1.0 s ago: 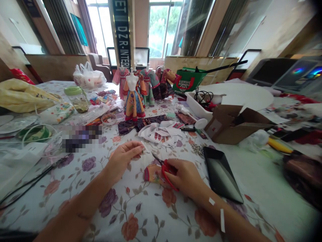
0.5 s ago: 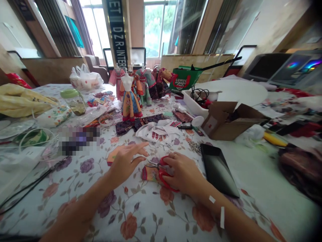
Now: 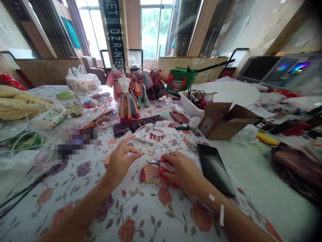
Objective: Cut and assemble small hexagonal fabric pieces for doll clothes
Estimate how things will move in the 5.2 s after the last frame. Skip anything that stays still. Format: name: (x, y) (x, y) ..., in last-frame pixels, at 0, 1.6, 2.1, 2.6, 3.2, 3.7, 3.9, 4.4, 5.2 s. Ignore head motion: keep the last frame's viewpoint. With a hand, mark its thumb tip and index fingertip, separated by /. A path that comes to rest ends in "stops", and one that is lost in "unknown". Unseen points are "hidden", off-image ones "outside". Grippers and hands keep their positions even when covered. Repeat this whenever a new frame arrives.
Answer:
red-handled scissors: (162, 167) (174, 146) stops
orange embroidered hexagonal fabric piece: (151, 175) (151, 175) (151, 175) (151, 175) (151, 175) (151, 175) (151, 175) (153, 174) (158, 174)
small white tape strip: hidden hidden hidden hidden (154, 165) (172, 160) (170, 161) (167, 162) (162, 164)
left hand: (140, 152)/(135, 136) (174, 180)/(186, 152) (185, 183)/(201, 159) (166, 162)/(165, 138) (147, 152)/(153, 164) (147, 151)/(152, 158) (145, 162)/(144, 160) (143, 170)/(143, 171) (153, 168)/(153, 157)
right hand: (164, 169)/(165, 163) (159, 155)/(156, 159) unknown

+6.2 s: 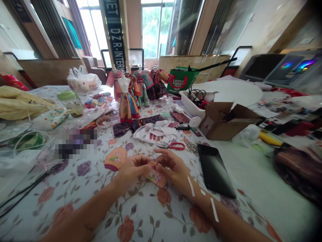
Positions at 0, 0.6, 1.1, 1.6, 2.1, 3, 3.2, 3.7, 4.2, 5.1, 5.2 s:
orange embroidered hexagonal fabric piece: (156, 174) (154, 171) (151, 171) (152, 168) (152, 168) (152, 171) (151, 170) (149, 168) stops
small white tape strip: hidden (160, 162) (154, 164) (153, 161) (153, 161) (152, 163) (156, 160) (152, 161) stops
right hand: (156, 165)/(155, 151) (158, 161)/(160, 147) (160, 160)/(160, 164) (159, 158)/(159, 161) (159, 159)/(158, 161) (157, 164)/(158, 149) (160, 159)/(162, 149) (158, 160)/(156, 163) stops

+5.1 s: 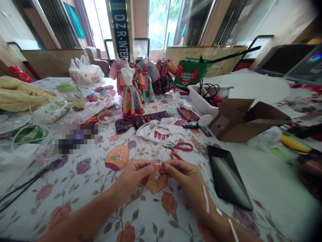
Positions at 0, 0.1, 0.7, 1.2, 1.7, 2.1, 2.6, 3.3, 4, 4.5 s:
red-handled scissors: (178, 148) (178, 148) (178, 148) (178, 148) (178, 148) (178, 148) (178, 148) (175, 153) (194, 168) hidden
orange embroidered hexagonal fabric piece: (155, 178) (156, 177) (156, 178) (156, 178) (156, 179) (156, 182) (156, 182) (147, 169) (142, 163) (142, 163)
small white tape strip: (156, 163) (157, 163) (158, 163) (158, 163) (158, 165) (158, 167) (159, 167) (153, 157) (144, 152) (143, 151)
left hand: (158, 165)/(164, 161) (158, 165)/(164, 161) (157, 165)/(164, 163) (157, 165)/(163, 163) (159, 167)/(161, 169) (158, 167)/(161, 171) (158, 168)/(160, 177) (148, 157)/(149, 157) (144, 154)/(145, 154) (143, 152)/(143, 153)
right hand: (163, 163)/(161, 165) (163, 163)/(161, 165) (163, 163)/(162, 166) (164, 163)/(162, 165) (162, 163)/(161, 166) (161, 166)/(160, 169) (164, 165)/(161, 168) (179, 159)/(179, 155) (200, 177)/(196, 168) unknown

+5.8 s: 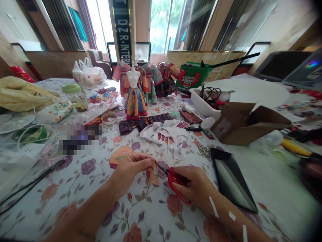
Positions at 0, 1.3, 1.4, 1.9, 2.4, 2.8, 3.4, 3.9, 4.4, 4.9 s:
red-handled scissors: (172, 178) (172, 178) (172, 178) (179, 166) (178, 157) (183, 160) stops
orange embroidered hexagonal fabric piece: (152, 174) (152, 174) (152, 174) (155, 177) (158, 185) (157, 188) (151, 184) (154, 180) stops
small white tape strip: (155, 162) (155, 162) (155, 162) (160, 164) (167, 175) (166, 176) (160, 168) (158, 167) (159, 168) (162, 161)
left hand: (154, 159)/(156, 162) (154, 160)/(156, 162) (154, 160)/(156, 162) (157, 164)/(157, 166) (162, 172)/(161, 173) (163, 175)/(162, 175) (160, 167)/(159, 166) (150, 161)/(150, 157) (154, 159)/(157, 160) (158, 166)/(160, 168)
right hand: (173, 180)/(175, 184) (170, 181)/(180, 189) (171, 180)/(178, 187) (177, 166)/(177, 166) (174, 163)/(169, 166) (167, 170)/(165, 175) (169, 168)/(168, 152) (166, 172)/(163, 152) (166, 175)/(161, 164) (165, 166)/(161, 154)

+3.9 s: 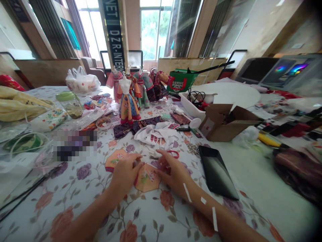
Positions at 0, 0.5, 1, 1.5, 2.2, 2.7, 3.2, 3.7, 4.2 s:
small white tape strip: (151, 166) (151, 166) (154, 160) (148, 159) (152, 159) (151, 160) (151, 161) (153, 163) (153, 165)
left hand: (143, 161)/(144, 157) (146, 159)/(149, 159) (150, 164)/(152, 166) (133, 146)/(145, 159) (137, 150)/(143, 158) (133, 169)/(132, 163) (149, 168)/(148, 157) (150, 164)/(152, 161) (149, 168)/(154, 166)
right hand: (159, 171)/(155, 152) (157, 171)/(153, 163) (156, 164)/(153, 154) (151, 157)/(151, 160) (151, 156)/(153, 160) (146, 165)/(137, 151) (153, 163)/(154, 145) (153, 164)/(157, 147) (158, 163)/(158, 169)

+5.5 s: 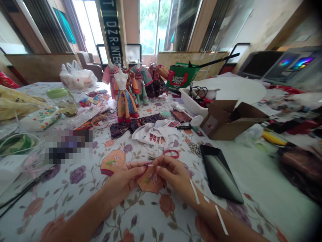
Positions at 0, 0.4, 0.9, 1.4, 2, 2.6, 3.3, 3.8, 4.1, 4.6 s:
small white tape strip: (150, 165) (164, 151) (149, 166) (153, 162) (148, 166) stops
left hand: (148, 168)/(152, 163) (144, 166)/(148, 161) (146, 167)/(150, 161) (145, 167)/(151, 161) (147, 169)/(152, 164) (147, 168)/(152, 164) (147, 166)/(145, 157) (146, 168)/(148, 165) (147, 168)/(149, 166) (148, 167)/(150, 168)
right hand: (155, 168)/(154, 166) (166, 152)/(166, 150) (152, 165)/(153, 168) (156, 162)/(155, 165) (152, 167)/(151, 169) (153, 165)/(153, 167) (152, 168)/(151, 167) (152, 169)/(151, 167) (152, 169)/(151, 167) (151, 168)/(153, 161)

